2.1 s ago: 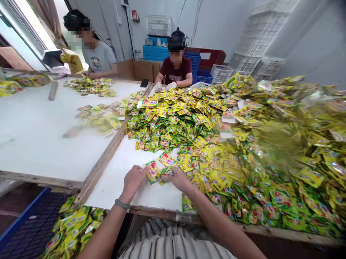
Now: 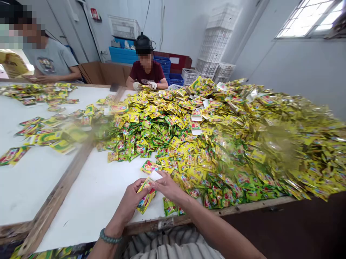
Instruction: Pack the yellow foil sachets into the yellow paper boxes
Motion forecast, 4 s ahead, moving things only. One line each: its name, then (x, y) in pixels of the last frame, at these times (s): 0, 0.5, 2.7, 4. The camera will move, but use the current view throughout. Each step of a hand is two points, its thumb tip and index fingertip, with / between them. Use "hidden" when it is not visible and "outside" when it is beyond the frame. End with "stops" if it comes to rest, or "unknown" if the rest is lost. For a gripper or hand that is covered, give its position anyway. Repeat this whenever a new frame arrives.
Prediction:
yellow paper box: (150, 168) (150, 168) (145, 177) (150, 193)
yellow foil sachet: hidden hidden (153, 186) (156, 173)
right hand: (149, 183)/(148, 188) (173, 144)/(175, 139) (149, 188)/(150, 185) (155, 176)/(155, 170)

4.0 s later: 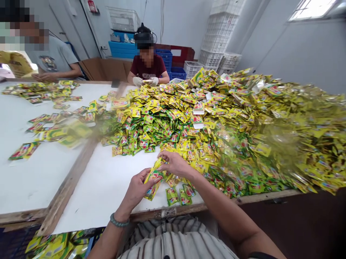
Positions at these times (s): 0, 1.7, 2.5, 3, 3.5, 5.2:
yellow paper box: (198, 121) (198, 121) (198, 121) (198, 121) (198, 121) (160, 173)
small bunch of yellow foil sachets: hidden hidden hidden (149, 158) (156, 171) (170, 162)
right hand: (158, 168)/(157, 162) (181, 121)/(176, 109) (180, 143)/(173, 134) (165, 163)/(161, 159) (159, 168)/(157, 165) (166, 165)/(166, 162)

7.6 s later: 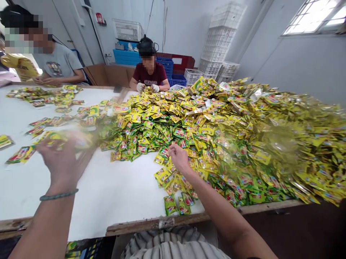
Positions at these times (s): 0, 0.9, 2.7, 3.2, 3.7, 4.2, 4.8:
yellow paper box: hidden hidden (166, 145) (166, 145) (158, 160) (147, 178) (153, 196)
yellow paper box with white flap: hidden hidden hidden (193, 100) (171, 116) (171, 125) (171, 125)
yellow paper box with white flap: hidden hidden hidden hidden (192, 124) (186, 133) (186, 133)
yellow-green foil sachet: hidden hidden hidden hidden hidden (177, 152) (161, 175)
left hand: (87, 137)/(73, 137) (159, 179)/(162, 176) unknown
right hand: (170, 151)/(167, 152) (164, 178)/(169, 179) (208, 99)/(208, 101) (195, 103)/(196, 103) (167, 132)/(171, 129) (172, 152)/(172, 151) (159, 178)/(160, 177)

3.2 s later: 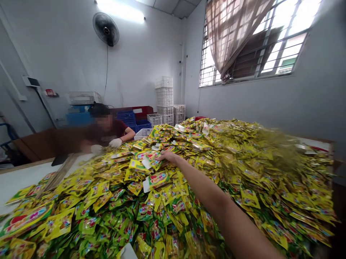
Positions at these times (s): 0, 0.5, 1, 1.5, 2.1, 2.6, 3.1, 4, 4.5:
yellow paper box: (124, 254) outside outside hidden hidden hidden hidden hidden hidden
yellow paper box: (157, 180) (157, 180) (157, 180) (157, 180) (157, 180) (157, 180) outside outside outside
yellow paper box with white flap: (151, 155) (122, 198) (125, 212) stops
yellow paper box with white flap: hidden (157, 195) (152, 214) stops
right hand: (155, 159)/(157, 156) (121, 229)/(127, 218) outside outside outside outside outside outside outside

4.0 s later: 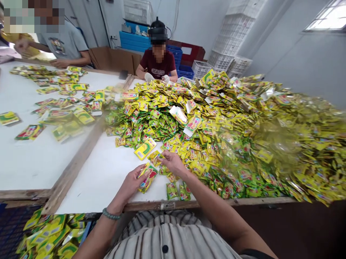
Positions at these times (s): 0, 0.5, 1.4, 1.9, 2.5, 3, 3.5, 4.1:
yellow paper box: (147, 178) (152, 181) (145, 182) (148, 182) (151, 180) (156, 188) hidden hidden
yellow foil sachet: (159, 160) (158, 169) hidden hidden hidden hidden hidden hidden
left hand: (150, 172)/(148, 166) (153, 174)/(152, 168) (150, 174)/(147, 167) (153, 174)/(152, 167) (156, 174)/(153, 167) (160, 180)/(161, 177) (120, 108)/(125, 114) (149, 155)/(143, 148)
right hand: (160, 158)/(161, 160) (157, 170)/(163, 171) (169, 165)/(163, 163) (162, 166)/(154, 165) (161, 168)/(160, 158) (153, 175)/(153, 169) (177, 148)/(176, 146) (170, 154)/(171, 150)

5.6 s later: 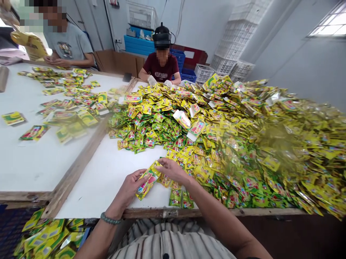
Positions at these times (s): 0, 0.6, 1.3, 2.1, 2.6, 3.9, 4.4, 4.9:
yellow paper box: (147, 183) (143, 181) (147, 185) (146, 190) (78, 90) hidden hidden hidden
yellow-green foil sachet: hidden (160, 158) (156, 170) hidden hidden hidden hidden hidden
left hand: (152, 176)/(151, 170) (149, 173)/(147, 166) (153, 176)/(152, 168) (156, 180)/(157, 178) (111, 118)/(104, 113) (161, 166)/(160, 165) (168, 167)/(164, 167) (169, 162)/(165, 162)
right hand: (157, 165)/(157, 164) (166, 156)/(160, 154) (164, 170)/(160, 173) (150, 182)/(156, 182) (170, 163)/(169, 164) (165, 160)/(169, 159) (168, 161)/(171, 164) (199, 124)/(199, 126)

